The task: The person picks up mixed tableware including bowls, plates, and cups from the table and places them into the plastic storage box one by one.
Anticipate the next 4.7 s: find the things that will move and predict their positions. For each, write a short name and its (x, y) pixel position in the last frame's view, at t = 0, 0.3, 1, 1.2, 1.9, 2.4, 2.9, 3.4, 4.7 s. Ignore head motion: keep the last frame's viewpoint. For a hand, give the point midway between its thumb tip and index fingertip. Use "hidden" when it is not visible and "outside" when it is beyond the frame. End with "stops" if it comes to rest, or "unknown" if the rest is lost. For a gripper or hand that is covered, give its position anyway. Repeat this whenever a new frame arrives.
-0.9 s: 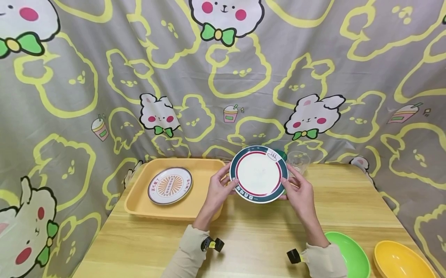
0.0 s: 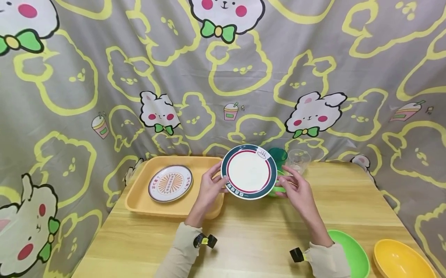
white plate with teal rim: (249, 171) (234, 168) (196, 169) (188, 172) (171, 178) (168, 180) stops
green plastic bowl: (349, 254) (349, 254) (349, 254) (349, 254) (349, 254) (349, 254) (349, 254) (344, 255) (333, 224)
left hand: (227, 170) (213, 168) (175, 169) (167, 173) (149, 179) (146, 182) (146, 185) (150, 185) (155, 176)
right hand: (283, 173) (283, 180) (299, 190) (305, 195) (322, 216) (335, 229) (341, 236) (344, 236) (349, 211)

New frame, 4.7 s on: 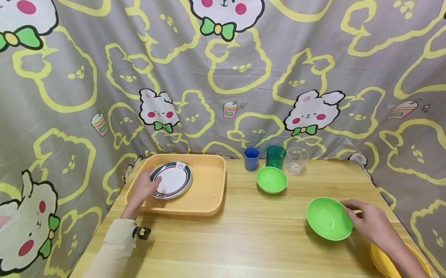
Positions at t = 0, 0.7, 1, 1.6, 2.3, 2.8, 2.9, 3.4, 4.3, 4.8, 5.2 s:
green plastic bowl: (330, 219) (326, 199) (320, 191) (304, 182) (289, 176) (281, 171) (280, 171) (274, 171) (262, 174) (255, 176) (253, 178)
left hand: (155, 173) (173, 164) (181, 164) (193, 162) (202, 162) (208, 163) (209, 163) (217, 162) (234, 167) (241, 169) (241, 171)
right hand: (346, 208) (345, 193) (339, 187) (325, 178) (308, 174) (300, 169) (298, 168) (293, 168) (280, 171) (273, 174) (271, 175)

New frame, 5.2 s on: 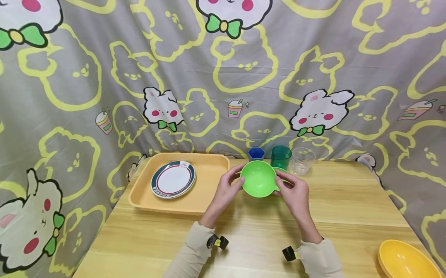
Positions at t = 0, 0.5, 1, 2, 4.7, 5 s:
green plastic bowl: (259, 179) (256, 181) (240, 175) (212, 168) (213, 172) (213, 172)
yellow plastic bowl: (408, 261) (408, 261) (408, 261) (408, 261) hidden (393, 252)
left hand: (246, 172) (244, 174) (227, 170) (201, 163) (205, 160) (205, 159)
right hand: (277, 176) (273, 178) (282, 184) (322, 203) unknown

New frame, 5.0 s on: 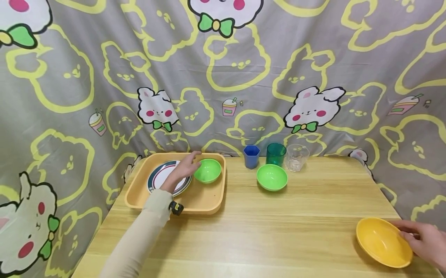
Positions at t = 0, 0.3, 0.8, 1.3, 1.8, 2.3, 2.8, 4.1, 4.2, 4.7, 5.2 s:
yellow plastic bowl: (384, 242) (374, 229) (355, 213) (348, 202) (338, 189) (327, 180) (319, 173) (294, 170) (293, 170) (283, 172) (268, 175)
left hand: (201, 158) (203, 158) (207, 160) (207, 159) (207, 157) (208, 156) (212, 156) (225, 159) (227, 160) (231, 163) (235, 165)
right hand: (400, 229) (393, 217) (375, 203) (368, 196) (359, 184) (348, 176) (340, 170) (313, 168) (311, 169) (300, 169) (285, 172)

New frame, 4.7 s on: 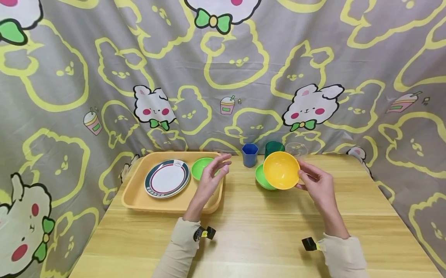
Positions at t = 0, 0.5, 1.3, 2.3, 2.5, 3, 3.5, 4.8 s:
yellow plastic bowl: (282, 171) (266, 174) (253, 178) (250, 179) (245, 175) (217, 166) (206, 162) (207, 167)
left hand: (229, 161) (233, 164) (240, 168) (238, 170) (232, 167) (205, 160) (194, 156) (198, 156)
right hand: (299, 167) (284, 170) (270, 175) (268, 175) (268, 176) (273, 175) (281, 172) (285, 168)

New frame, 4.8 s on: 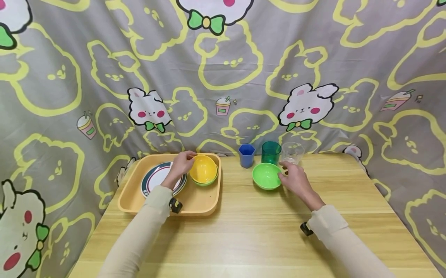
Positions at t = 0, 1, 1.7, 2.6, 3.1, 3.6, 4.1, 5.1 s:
green plastic bowl: (267, 176) (268, 176) (270, 177) (278, 168) (281, 165) (274, 166) (268, 166) (250, 169)
left hand: (195, 158) (191, 165) (191, 163) (198, 154) (203, 154) (211, 158) (214, 158) (220, 163)
right hand: (281, 168) (282, 171) (287, 169) (296, 161) (300, 158) (294, 160) (289, 161) (269, 166)

